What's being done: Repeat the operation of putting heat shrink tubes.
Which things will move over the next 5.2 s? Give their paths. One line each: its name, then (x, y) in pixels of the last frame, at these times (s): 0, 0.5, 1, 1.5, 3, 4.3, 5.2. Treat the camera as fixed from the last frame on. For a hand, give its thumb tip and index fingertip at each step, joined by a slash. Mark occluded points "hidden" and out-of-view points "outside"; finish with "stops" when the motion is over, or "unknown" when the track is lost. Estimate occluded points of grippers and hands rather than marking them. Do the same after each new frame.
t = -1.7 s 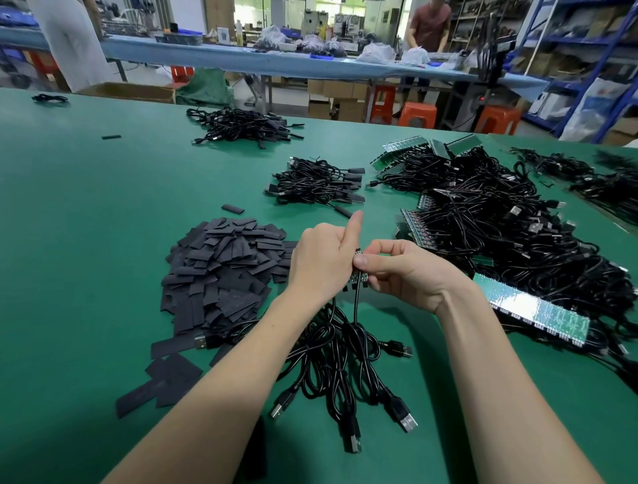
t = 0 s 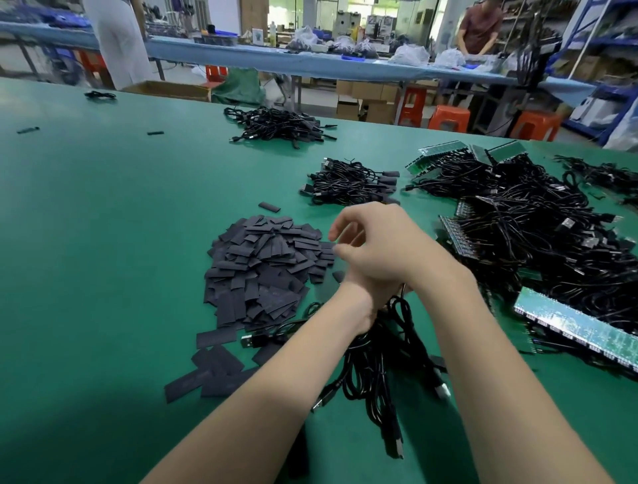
flat black heat shrink tube: hidden hidden (398, 207) (427, 223) (439, 231) (442, 250) (447, 244)
right hand: (336, 247)/(331, 244) (309, 259)/(297, 260) (382, 214)/(391, 215) (412, 236)/(427, 237) (424, 239)/(429, 231) (435, 263)/(428, 251) (445, 245)/(435, 245)

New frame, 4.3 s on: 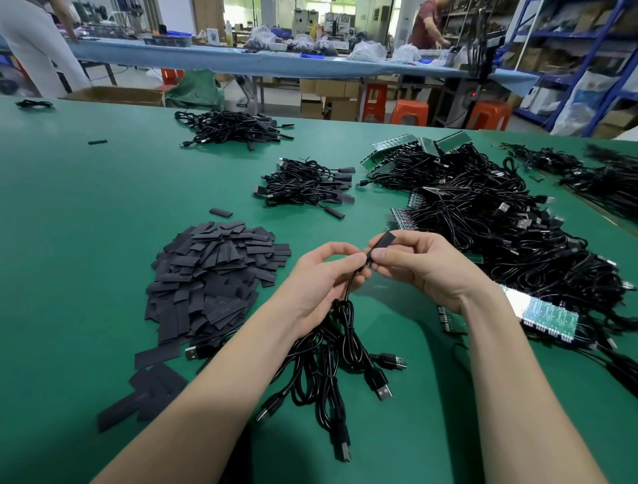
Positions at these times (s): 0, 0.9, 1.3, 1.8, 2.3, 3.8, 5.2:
coiled black USB cable with small circuit board: (349, 335) (354, 331) (354, 331) (354, 333) (354, 332) (348, 318) (339, 293)
flat black heat shrink tube: (382, 244) (388, 237) (391, 234) (402, 237) (398, 237) (376, 233) (364, 220)
left hand: (363, 259)/(360, 255) (378, 258)/(375, 252) (378, 260)/(377, 254) (383, 265)/(382, 257) (380, 261)/(381, 254) (364, 255)/(356, 249) (354, 243)/(350, 236)
right hand: (376, 257)/(370, 245) (386, 238)/(378, 239) (385, 240)/(378, 240) (396, 244)/(387, 239) (396, 235)/(387, 230) (370, 240)/(359, 235) (360, 223)/(365, 202)

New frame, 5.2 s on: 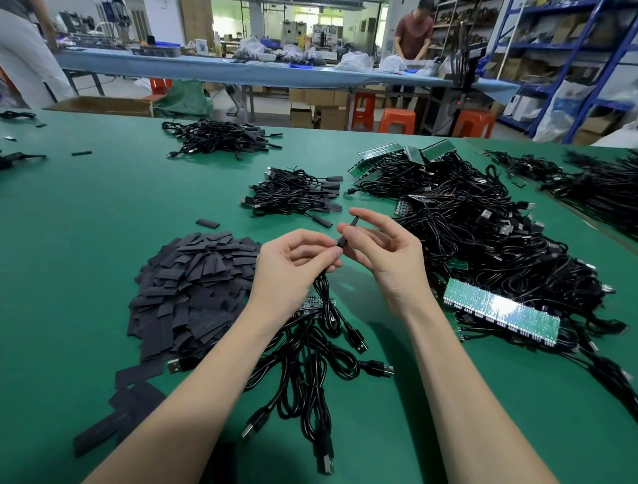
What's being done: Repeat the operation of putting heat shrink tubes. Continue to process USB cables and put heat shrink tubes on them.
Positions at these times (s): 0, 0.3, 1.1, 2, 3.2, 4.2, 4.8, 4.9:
coiled black USB cable with small circuit board: (326, 303) (326, 304) (342, 274) (313, 196) hidden hidden hidden hidden
flat black heat shrink tube: (349, 230) (347, 231) (382, 216) hidden hidden hidden hidden hidden
left hand: (340, 253)/(335, 245) (340, 252)/(336, 246) (351, 264)/(341, 247) (321, 206)/(309, 189) (320, 254)/(319, 273) (317, 228)/(296, 278) (330, 229)/(304, 275) (330, 234)/(320, 283)
right hand: (345, 233)/(350, 212) (343, 233)/(348, 211) (380, 211)/(386, 204) (349, 235)/(339, 241) (320, 306)/(321, 286) (318, 275)/(319, 275) (321, 269)/(327, 269) (331, 263)/(335, 261)

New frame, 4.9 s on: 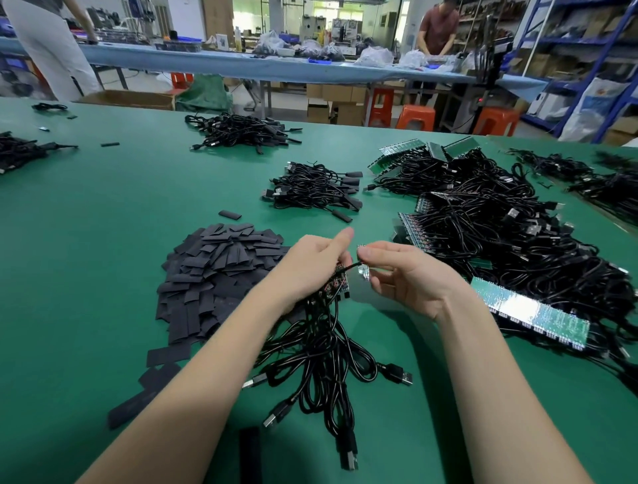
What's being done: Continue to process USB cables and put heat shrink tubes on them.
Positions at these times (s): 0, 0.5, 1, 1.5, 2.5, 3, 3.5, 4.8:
coiled black USB cable with small circuit board: (317, 307) (297, 313) (310, 314) (321, 318) hidden hidden (334, 318) (321, 304)
flat black heat shrink tube: hidden hidden hidden hidden hidden (282, 246) hidden (354, 239)
left hand: (354, 228)/(343, 276) (364, 242)/(366, 247) (361, 235)/(356, 239) (360, 236)/(362, 245) unknown
right hand: (355, 257)/(358, 255) (375, 224)/(378, 221) (366, 220)/(373, 221) (363, 224)/(367, 227) (266, 258)/(262, 244) (289, 242)/(278, 240) (324, 205)/(331, 215) (344, 251)/(359, 247)

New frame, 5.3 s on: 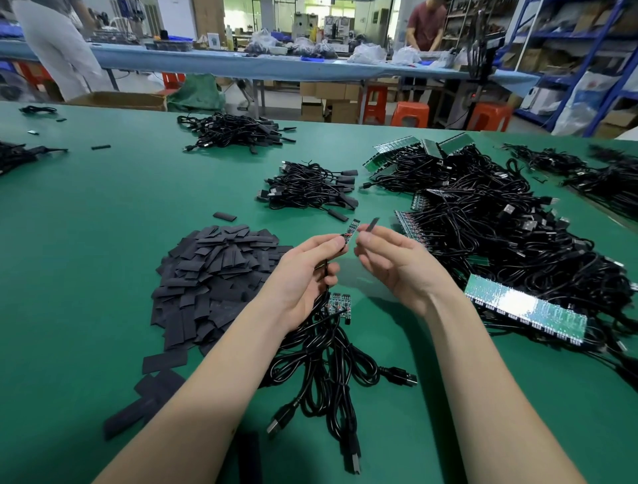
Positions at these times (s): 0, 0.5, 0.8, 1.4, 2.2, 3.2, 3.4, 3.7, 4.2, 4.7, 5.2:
coiled black USB cable with small circuit board: (317, 307) (319, 309) (319, 311) (296, 319) (283, 316) (288, 320) stops
flat black heat shrink tube: (371, 227) (386, 218) (385, 220) (380, 239) (363, 242) (367, 237) (368, 237) (366, 238) (369, 236) (368, 241) (363, 246)
left hand: (344, 242)/(345, 239) (348, 245)/(350, 242) (351, 248)/(353, 245) (347, 263)/(352, 260) (342, 260)/(335, 254) (353, 256)/(352, 249) (353, 255)/(352, 247) (349, 258)/(345, 249) (352, 252)/(352, 246) (353, 258)/(351, 251) (352, 262)/(349, 255)
right hand: (360, 239)/(356, 228) (374, 224)/(374, 214) (370, 227)/(373, 216) (376, 253)/(365, 238) (355, 257)/(348, 242) (361, 239)/(355, 238) (360, 241)/(354, 238) (356, 245)/(349, 241) (362, 237)/(352, 238) (361, 242)/(351, 243) (365, 240)/(356, 241)

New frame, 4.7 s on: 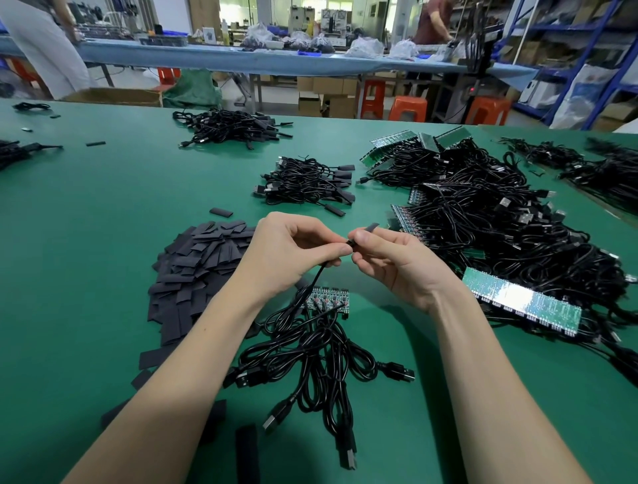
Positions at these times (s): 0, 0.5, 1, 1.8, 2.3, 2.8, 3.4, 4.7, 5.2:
coiled black USB cable with small circuit board: (285, 314) (285, 316) (285, 316) (289, 313) (288, 310) (289, 312) (287, 312) (327, 190) (318, 187)
flat black heat shrink tube: (363, 234) (359, 240) (358, 239) (353, 227) (347, 219) (347, 219) (347, 220) (366, 199) (355, 192)
left hand: (348, 252)/(347, 245) (348, 256)/(344, 249) (349, 254)/(344, 249) (343, 248)/(338, 244) (338, 244)/(333, 239) (338, 243)/(333, 238) (340, 242)/(332, 238) (314, 188)/(330, 191) (327, 210)/(314, 204)
right hand: (356, 236)/(346, 238) (361, 234)/(351, 235) (357, 235)/(349, 235) (356, 221)/(354, 208) (342, 221)/(351, 201) (346, 218)/(347, 202) (345, 219)/(348, 203) (375, 223)/(372, 224) (357, 228)/(355, 228)

